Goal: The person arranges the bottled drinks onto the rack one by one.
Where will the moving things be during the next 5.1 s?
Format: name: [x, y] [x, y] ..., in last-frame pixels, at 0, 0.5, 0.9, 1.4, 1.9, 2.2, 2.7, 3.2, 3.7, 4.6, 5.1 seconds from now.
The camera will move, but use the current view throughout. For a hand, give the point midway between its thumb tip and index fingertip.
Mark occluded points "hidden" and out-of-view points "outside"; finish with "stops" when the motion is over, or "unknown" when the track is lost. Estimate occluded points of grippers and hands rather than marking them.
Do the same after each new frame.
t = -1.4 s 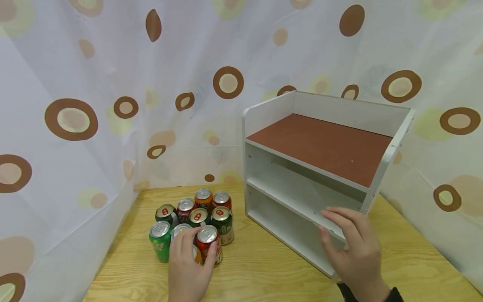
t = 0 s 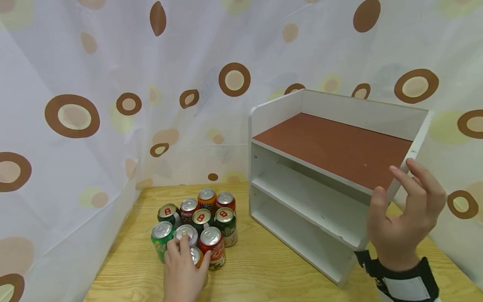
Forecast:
orange Fanta can: [197, 262] [197, 262] [197, 262] [195, 265] [195, 264] [195, 265] [196, 265] [194, 266] [193, 262] [196, 251] [201, 233]
left hand: [206, 240] [204, 246] [203, 247] [203, 251] [203, 253] [203, 254] [204, 257] [203, 254] [200, 251] [202, 238] [207, 221]
right hand: [388, 178] [389, 170] [392, 171] [399, 165] stops

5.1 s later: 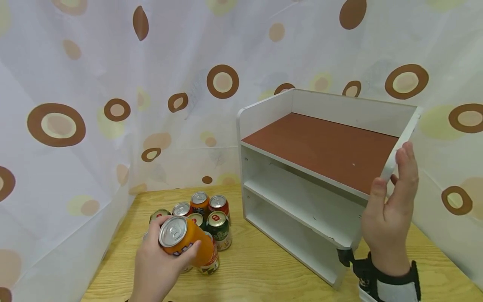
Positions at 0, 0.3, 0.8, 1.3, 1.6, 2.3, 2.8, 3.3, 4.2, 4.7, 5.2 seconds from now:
orange Fanta can: [186, 241] [192, 226] [204, 204] [214, 183] [226, 166] [246, 139] [262, 133] [273, 134] [281, 130] [285, 128] [287, 127]
left hand: [196, 226] [202, 212] [215, 190] [226, 168] [237, 153] [256, 126] [272, 121] [284, 122] [292, 116] [297, 114] [297, 114]

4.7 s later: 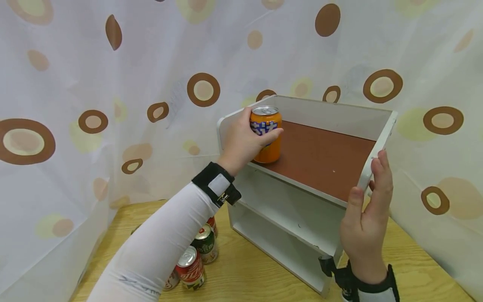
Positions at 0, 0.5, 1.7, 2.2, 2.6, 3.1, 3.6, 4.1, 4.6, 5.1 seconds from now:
orange Fanta can: [266, 135] [267, 134] [269, 134] [269, 134] [269, 134] [269, 134] [269, 134] [280, 137] [294, 139] [309, 143]
left hand: [276, 121] [276, 121] [272, 137] [266, 134] [267, 137] [267, 138] [267, 138] [277, 140] [291, 144] [304, 148]

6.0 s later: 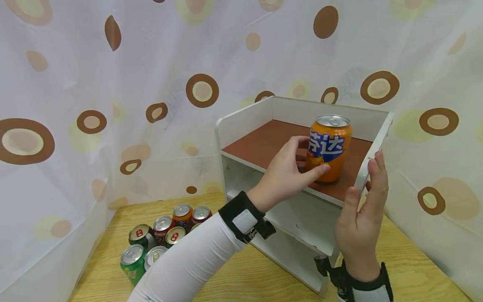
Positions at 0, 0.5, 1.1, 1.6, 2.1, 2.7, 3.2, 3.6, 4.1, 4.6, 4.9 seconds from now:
orange Fanta can: [328, 148] [328, 149] [337, 151] [342, 151] stops
left hand: [322, 154] [322, 154] [329, 155] [334, 157] [334, 157] [337, 157] [335, 158] [305, 149] [262, 149] [229, 167] [222, 183]

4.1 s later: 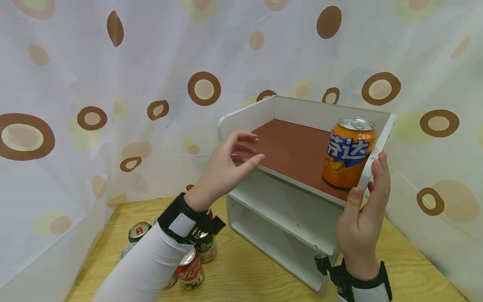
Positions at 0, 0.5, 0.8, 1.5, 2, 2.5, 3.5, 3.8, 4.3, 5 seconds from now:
left hand: [265, 148] [233, 166] [225, 182] [220, 222] [211, 238] [210, 244] [207, 254] [205, 256] [206, 258] [208, 259]

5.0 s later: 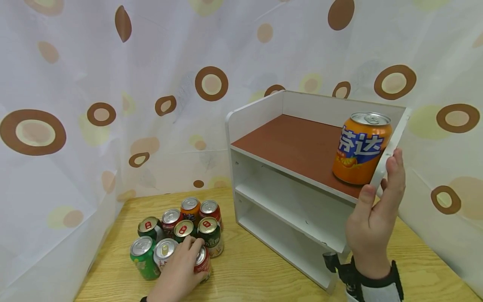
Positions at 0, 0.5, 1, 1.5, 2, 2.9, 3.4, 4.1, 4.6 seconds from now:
red and cream cola can: [200, 262] [201, 262] [202, 262] [202, 263] [203, 263] [204, 263] [199, 263] [198, 254] [194, 242]
left hand: [215, 255] [218, 256] [217, 256] [217, 257] [218, 258] [217, 258] [215, 258] [211, 244] [207, 229]

